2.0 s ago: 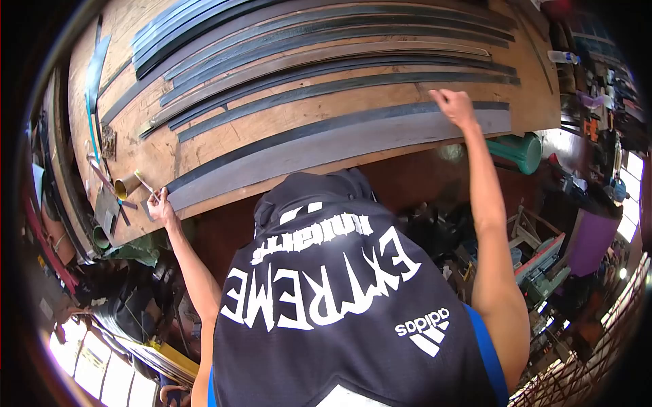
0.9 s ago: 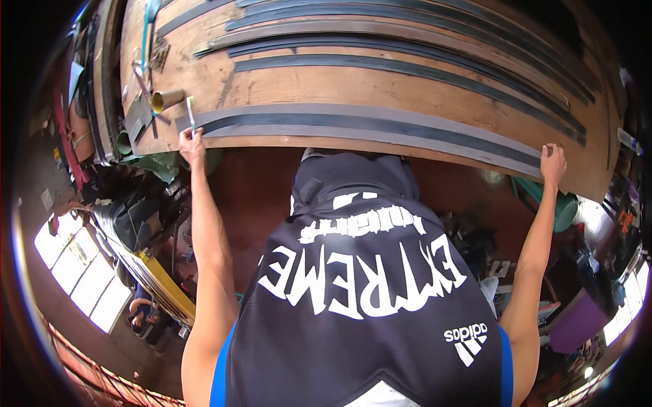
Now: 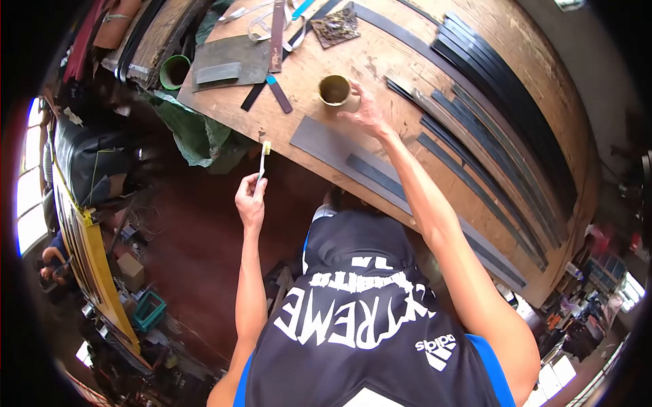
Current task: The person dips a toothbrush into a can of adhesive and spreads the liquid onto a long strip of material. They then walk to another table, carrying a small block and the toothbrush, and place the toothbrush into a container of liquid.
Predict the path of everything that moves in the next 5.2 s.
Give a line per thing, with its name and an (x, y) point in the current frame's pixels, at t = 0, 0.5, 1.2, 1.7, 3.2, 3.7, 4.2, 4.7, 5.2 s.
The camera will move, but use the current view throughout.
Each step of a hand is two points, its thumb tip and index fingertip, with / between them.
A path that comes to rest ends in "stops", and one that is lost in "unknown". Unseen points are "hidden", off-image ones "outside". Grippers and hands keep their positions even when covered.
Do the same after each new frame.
white and teal toothbrush: (263, 165) (263, 125) (357, 76) (352, 83) (304, 96) (250, 102) (340, 91) (346, 117) (271, 113)
small open metal adhesive can: (338, 94) (348, 83) (408, 70) (411, 75) (397, 76) (405, 67) (376, 82) (378, 81) (372, 78)
left hand: (263, 178)/(261, 176) (245, 145)/(244, 129) (329, 97)/(325, 94) (324, 106)/(318, 98) (264, 110)/(283, 99) (215, 132)/(222, 114) (301, 111)/(323, 96) (314, 125)/(328, 115) (252, 130)/(259, 123)
right hand: (339, 112)/(348, 81) (345, 99)/(344, 63) (401, 83)/(408, 42) (418, 86)/(406, 47) (417, 91)/(388, 55) (425, 86)/(397, 46) (399, 96)/(360, 58) (394, 93)/(362, 62) (386, 96)/(367, 60)

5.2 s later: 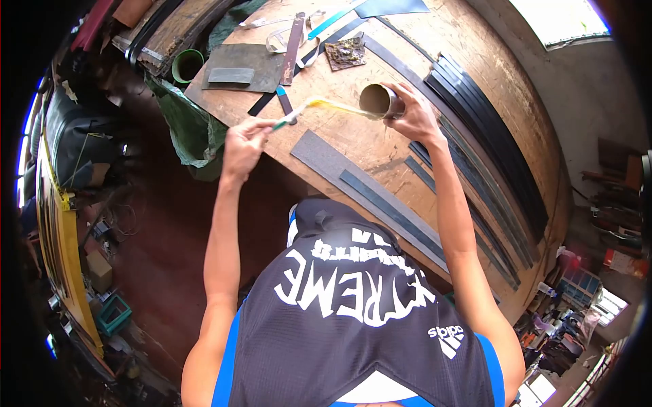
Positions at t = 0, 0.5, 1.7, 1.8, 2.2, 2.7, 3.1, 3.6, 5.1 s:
white and teal toothbrush: (289, 118) (212, 91) (456, 252) (460, 265) (470, 277) (463, 272) (458, 269) (442, 256) (450, 261)
small open metal adhesive can: (381, 101) (372, 102) (364, 117) stops
left hand: (269, 130)/(277, 125) (198, 110)/(203, 101) (452, 252)/(453, 250) (456, 264)/(460, 261) (465, 275)/(469, 276) (458, 271)/(463, 271) (453, 267)/(457, 267) (435, 253)/(443, 253) (447, 259)/(449, 260)
right hand: (391, 117)/(380, 85) (360, 121)/(373, 94) (477, 292)/(477, 291) (481, 291)/(484, 290) (477, 284)/(487, 285) (477, 284)/(486, 285) unknown

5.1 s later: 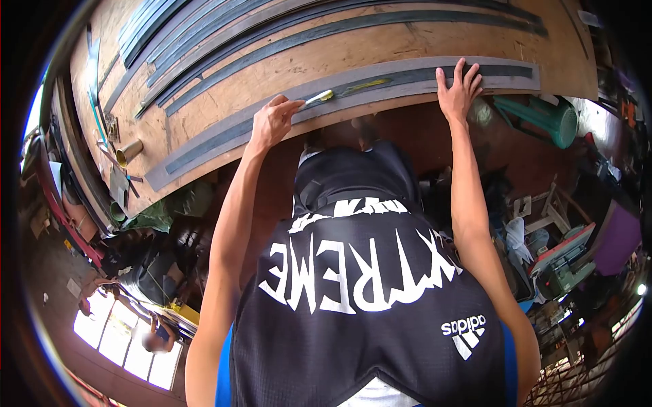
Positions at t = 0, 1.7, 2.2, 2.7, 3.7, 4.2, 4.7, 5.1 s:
white and teal toothbrush: (309, 102) (298, 97) (266, 111) (217, 137) (327, 108) (321, 117) (331, 114) (348, 108)
left hand: (294, 109)/(303, 103) (273, 94)/(292, 92) (243, 113)/(259, 109) (202, 143)/(211, 138) (322, 120)/(322, 112) (316, 128)/(315, 120) (332, 126)/(327, 118) (353, 124)/(347, 113)

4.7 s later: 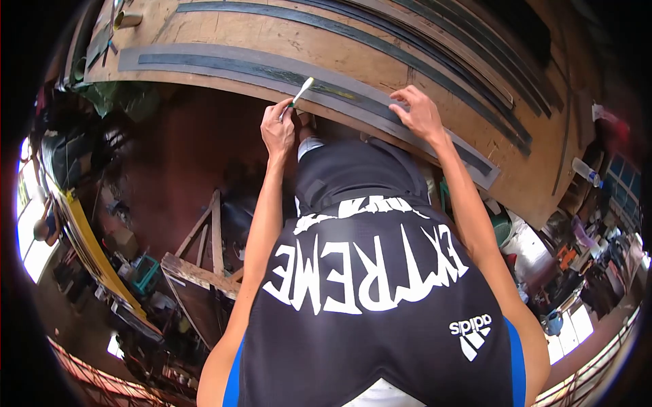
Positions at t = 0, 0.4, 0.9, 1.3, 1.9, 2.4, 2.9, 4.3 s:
white and teal toothbrush: (296, 98) (313, 102) (341, 106) (322, 99) (344, 110) (342, 107) (317, 99) (480, 170)
left hand: (290, 108)/(291, 99) (307, 117)/(309, 105) (326, 114)/(334, 105) (310, 109)/(318, 101) (329, 121)/(340, 110) (334, 112)/(340, 105) (313, 112)/(313, 102) (474, 170)/(476, 167)
right hand: (390, 107)/(392, 98) (390, 119)/(393, 106) (391, 121)/(394, 109) (391, 120)/(394, 110) (391, 121)/(395, 111) (419, 132)/(424, 119) (469, 159)/(474, 151) (494, 173)/(493, 172)

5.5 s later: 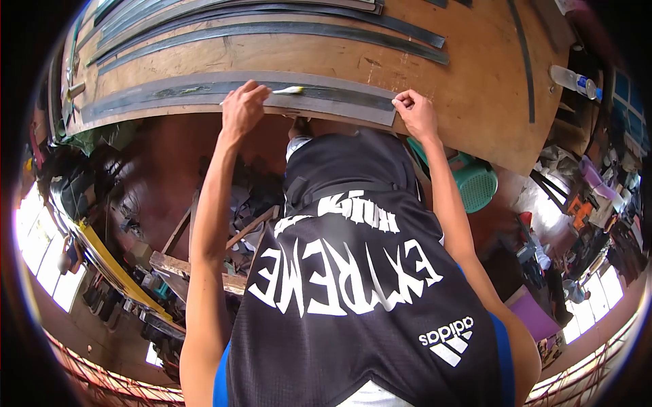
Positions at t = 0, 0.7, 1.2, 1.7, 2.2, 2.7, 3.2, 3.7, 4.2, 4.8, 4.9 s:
white and teal toothbrush: (275, 92) (268, 95) (260, 93) (237, 92) (174, 96) (167, 107) (177, 113) (174, 106) (180, 101) (204, 96) (208, 96)
left hand: (266, 96)/(270, 93) (262, 97)/(266, 96) (251, 96)/(254, 94) (227, 98)/(230, 96) (170, 105)/(171, 102) (165, 114)/(165, 111) (175, 118)/(175, 115) (171, 112)/(172, 109) (176, 107)/(178, 104) (196, 104)/(201, 95) (200, 105)/(205, 96)
right hand: (394, 102)/(398, 101) (395, 101)/(398, 102) (394, 100)/(397, 101) (394, 100)/(398, 100) (401, 100)/(405, 99) (419, 99)/(419, 95) (181, 73)/(187, 66) (180, 84)/(182, 76) (178, 85)/(181, 76) (184, 83)/(184, 77) (184, 83)/(184, 77)

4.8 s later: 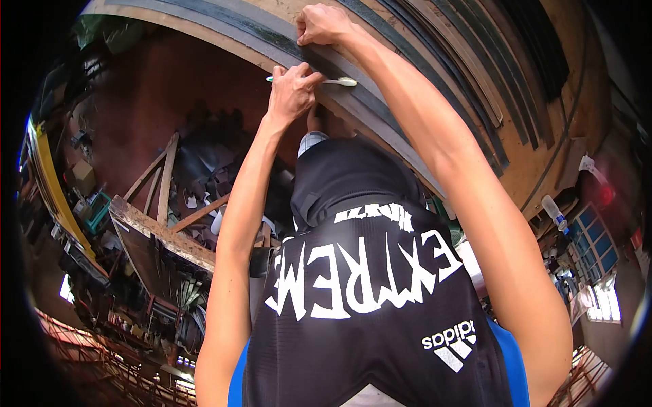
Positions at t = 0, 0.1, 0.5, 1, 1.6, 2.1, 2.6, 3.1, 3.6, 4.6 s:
white and teal toothbrush: (327, 81) (331, 85) (363, 109) (305, 74) (360, 105) (334, 87) (324, 80) (347, 99) (316, 80) (352, 108)
left hand: (311, 82)/(324, 78) (314, 86)/(328, 82) (342, 111)/(356, 107) (293, 78)/(301, 75) (343, 106)/(354, 101) (321, 89)/(329, 86) (308, 86)/(317, 81) (325, 102)/(336, 97) (302, 81)/(310, 79) (342, 113)/(345, 108)

